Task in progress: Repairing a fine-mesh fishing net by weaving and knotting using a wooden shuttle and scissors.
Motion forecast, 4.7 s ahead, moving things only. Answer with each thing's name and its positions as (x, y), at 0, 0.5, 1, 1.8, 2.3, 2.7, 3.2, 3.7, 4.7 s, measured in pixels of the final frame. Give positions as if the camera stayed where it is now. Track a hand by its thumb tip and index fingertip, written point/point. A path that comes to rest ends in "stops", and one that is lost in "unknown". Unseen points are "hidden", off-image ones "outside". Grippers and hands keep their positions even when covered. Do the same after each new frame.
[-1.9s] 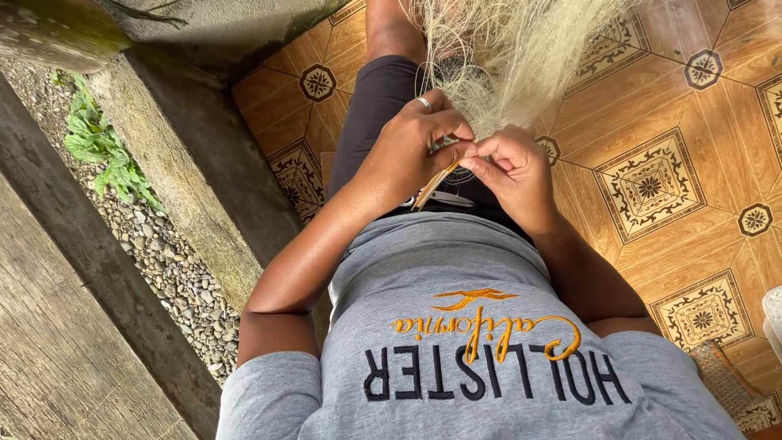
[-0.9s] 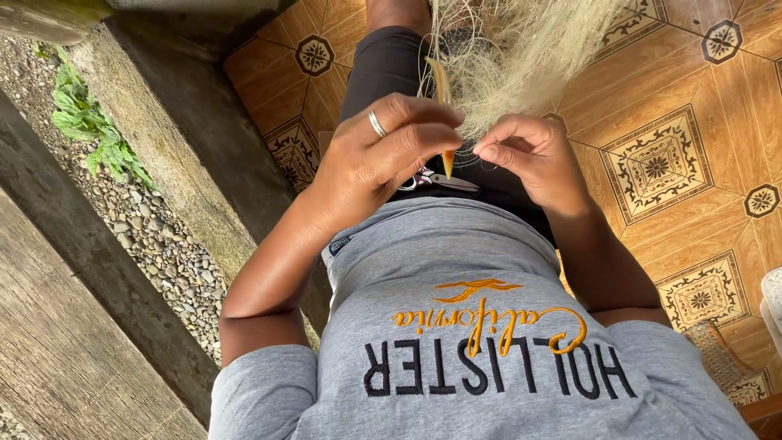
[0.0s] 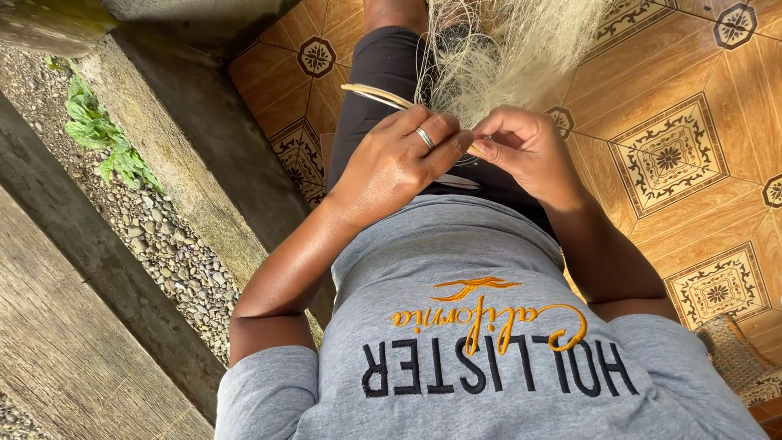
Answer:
wooden netting shuttle: (411, 110) (466, 168) (455, 198) (435, 206) (450, 228) (451, 224) (455, 228) (437, 204) (416, 167)
pale fine-mesh fishing net: (507, 55) (509, 56) (509, 61) (509, 66) (502, 63) (502, 64) (503, 62) (505, 60) (511, 22)
left hand: (458, 136)/(464, 136) (477, 196)/(491, 196) (459, 212)/(490, 193) (446, 211)/(435, 218) (450, 234)/(446, 234) (453, 229)/(450, 229) (454, 235)/(453, 234) (459, 207)/(446, 221) (440, 161)/(442, 173)
right hand: (467, 149)/(470, 146) (464, 145)/(467, 139) (472, 125)/(475, 120) (465, 147)/(467, 138) (467, 152)/(467, 145) (477, 143)/(462, 147) (472, 138)/(462, 145) (475, 129)/(470, 138) (460, 163)/(459, 153)

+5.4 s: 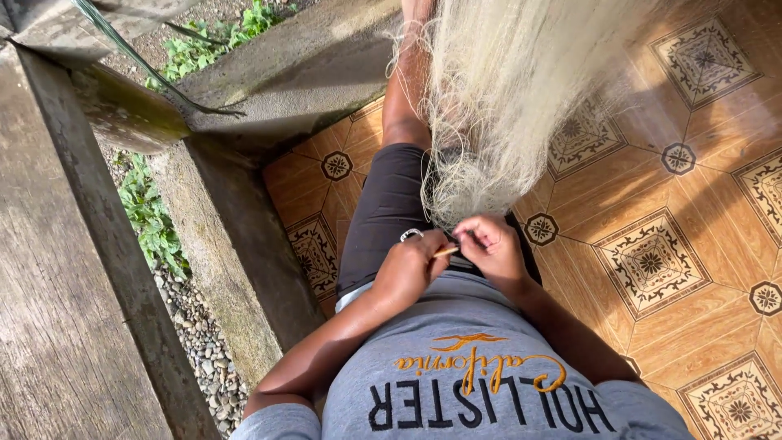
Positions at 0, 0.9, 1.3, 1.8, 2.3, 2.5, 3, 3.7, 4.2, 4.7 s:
wooden netting shuttle: (442, 253) (441, 229) (443, 244) (431, 221) (409, 190) (410, 204) (406, 214) (456, 182) (411, 190) (395, 186)
pale fine-mesh fishing net: (503, 104) (505, 97) (506, 84) (509, 114) (502, 140) (492, 140) (497, 141) (506, 147) (490, 148) (489, 149)
left hand: (450, 253)/(443, 256) (461, 226)/(449, 240) (458, 243)/(448, 254) (452, 215)/(453, 228) (431, 186)/(436, 207) (430, 197)/(430, 212) (427, 200)/(448, 192) (475, 193)/(476, 174) (433, 192)/(432, 197) (411, 183)/(411, 187)
right hand: (460, 238)/(455, 235) (460, 240)/(458, 230) (457, 245)/(453, 238) (476, 231)/(473, 206) (485, 214)/(483, 197) (489, 210)/(486, 198) (506, 208)/(498, 181) (525, 204)/(521, 187) (522, 201)/(518, 187) (484, 194)/(481, 188)

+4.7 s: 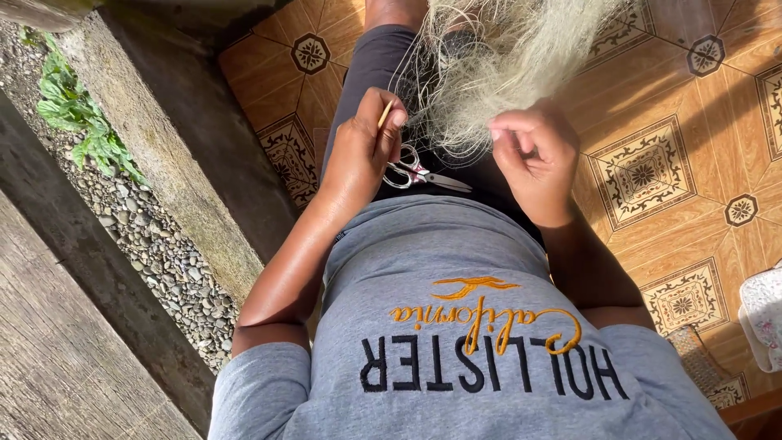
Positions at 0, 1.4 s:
left hand: (403, 114)/(403, 119) (394, 129)/(401, 110)
right hand: (494, 126)/(491, 118) (477, 134)/(469, 130)

